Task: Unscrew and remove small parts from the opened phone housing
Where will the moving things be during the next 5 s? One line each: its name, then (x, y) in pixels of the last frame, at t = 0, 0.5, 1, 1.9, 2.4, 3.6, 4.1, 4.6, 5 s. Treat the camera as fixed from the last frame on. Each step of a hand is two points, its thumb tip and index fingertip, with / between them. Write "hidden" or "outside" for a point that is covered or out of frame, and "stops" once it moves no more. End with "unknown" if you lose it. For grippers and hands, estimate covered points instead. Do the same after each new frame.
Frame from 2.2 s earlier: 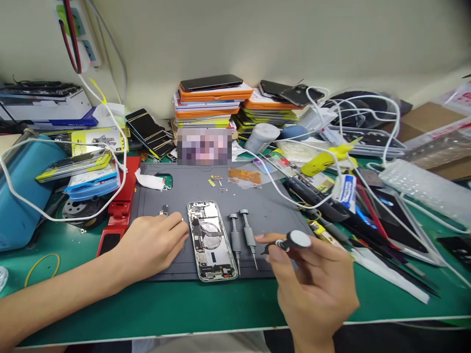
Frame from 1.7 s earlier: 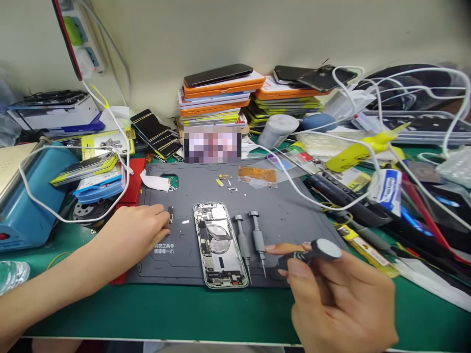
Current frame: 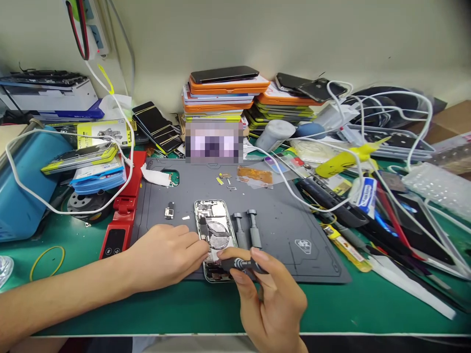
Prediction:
gray precision screwdriver: (241, 265) (233, 265) (231, 265) (226, 267) (228, 267) (235, 270) (237, 265) (247, 274) (261, 278)
left hand: (207, 252)/(197, 256) (205, 253)/(195, 257) (204, 254)/(198, 256) (203, 254)/(197, 257) (204, 254)/(199, 257) (205, 254)/(197, 258) (208, 262)/(201, 264) stops
right hand: (234, 268)/(237, 254) (226, 265)/(230, 257) (229, 266)/(228, 256) (225, 269)/(226, 257) (223, 266)/(224, 254) (230, 279)/(238, 262) (227, 271)/(245, 248) (232, 265)/(262, 253) (240, 270)/(287, 257)

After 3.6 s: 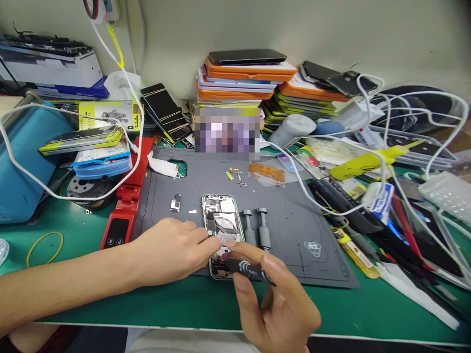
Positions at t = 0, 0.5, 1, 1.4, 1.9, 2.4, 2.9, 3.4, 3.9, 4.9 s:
gray precision screwdriver: (247, 269) (250, 265) (264, 276) (279, 281) (322, 290) (313, 284) (322, 288) (292, 260) (237, 259) (234, 255)
left hand: (211, 249)/(202, 252) (214, 258)/(206, 259) (218, 259)/(207, 257) (216, 258)/(207, 259) (178, 191)/(174, 193) (164, 213)/(159, 219) (158, 212)/(158, 222) (193, 228)/(178, 238) (206, 257)/(194, 266) (217, 258)/(201, 263)
right hand: (237, 277)/(254, 262) (235, 268)/(264, 248) (243, 263)/(289, 256) (251, 269)/(318, 262) (284, 275)/(371, 264) (278, 272)/(364, 254) (283, 277)/(390, 271) (270, 255)/(262, 237) (229, 248)/(219, 254) (225, 249)/(220, 253)

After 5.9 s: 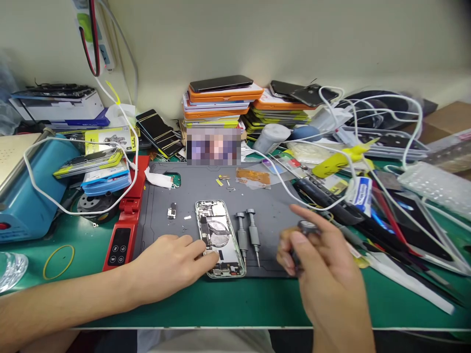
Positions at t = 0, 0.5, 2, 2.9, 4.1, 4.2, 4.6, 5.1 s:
gray precision screwdriver: (302, 243) (319, 248) (300, 267) (217, 262) (235, 259) (243, 260) (263, 255) (251, 258)
left hand: (197, 257)/(208, 257) (193, 248)/(193, 256) (201, 248)/(203, 253) (204, 251)/(204, 253) (208, 259)/(207, 260) (209, 264)/(208, 262) (211, 253)/(203, 259) (206, 250)/(197, 258)
right hand: (288, 229)/(289, 208) (306, 238)/(348, 219) (274, 258)/(313, 242) (223, 269)/(211, 256) (225, 263)/(238, 243) (229, 261)/(248, 243) (245, 255)/(272, 237) (238, 259)/(255, 240)

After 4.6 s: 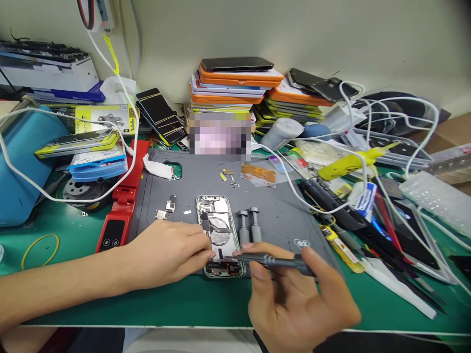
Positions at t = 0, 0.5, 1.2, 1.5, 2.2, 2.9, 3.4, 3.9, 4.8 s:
gray precision screwdriver: (272, 261) (255, 259) (241, 268) (243, 269) (246, 268) (262, 271) (269, 274) (299, 245) (271, 218)
left hand: (209, 251)/(200, 256) (204, 248)/(194, 256) (204, 251)/(198, 256) (205, 251)/(199, 255) (205, 251)/(199, 255) (212, 258)/(211, 261) (204, 257)/(207, 263) (200, 250)/(199, 259) (206, 244)/(204, 249)
right hand: (248, 257)/(288, 243) (239, 260)/(266, 244) (229, 267)/(237, 264) (237, 275)/(240, 269) (244, 279)/(253, 265) (247, 266)/(294, 258) (252, 271)/(306, 259) (288, 235)/(275, 233) (242, 218)/(244, 231)

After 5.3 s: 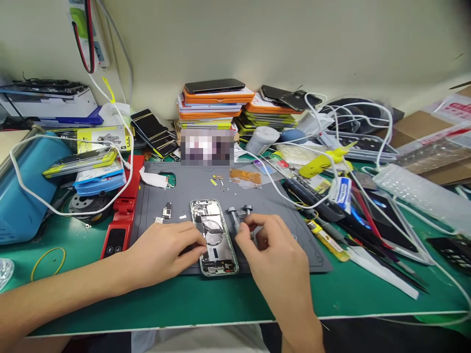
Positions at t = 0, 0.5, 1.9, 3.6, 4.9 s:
gray precision screwdriver: (244, 224) (261, 237) (232, 261) (269, 254) (217, 258)
right hand: (243, 224)/(242, 228) (249, 240)/(268, 227) (233, 269)/(235, 249) (250, 254)/(252, 228) (214, 257)/(211, 265)

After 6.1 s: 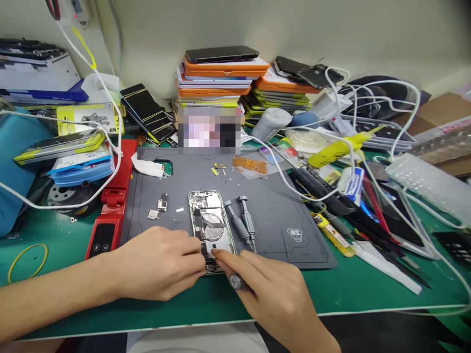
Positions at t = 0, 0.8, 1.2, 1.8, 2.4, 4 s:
gray precision screwdriver: (234, 278) (230, 280) (230, 282) (234, 288) (238, 288) (281, 204)
left hand: (201, 268)/(194, 273) (200, 264)/(191, 275) (202, 264)/(192, 275) (204, 265)/(197, 273) (203, 264)/(197, 272) (199, 246)/(195, 258)
right hand: (236, 259)/(217, 255) (237, 257)/(211, 254) (234, 260)/(210, 255) (230, 268)/(211, 255) (226, 269)/(211, 254) (274, 207)/(274, 177)

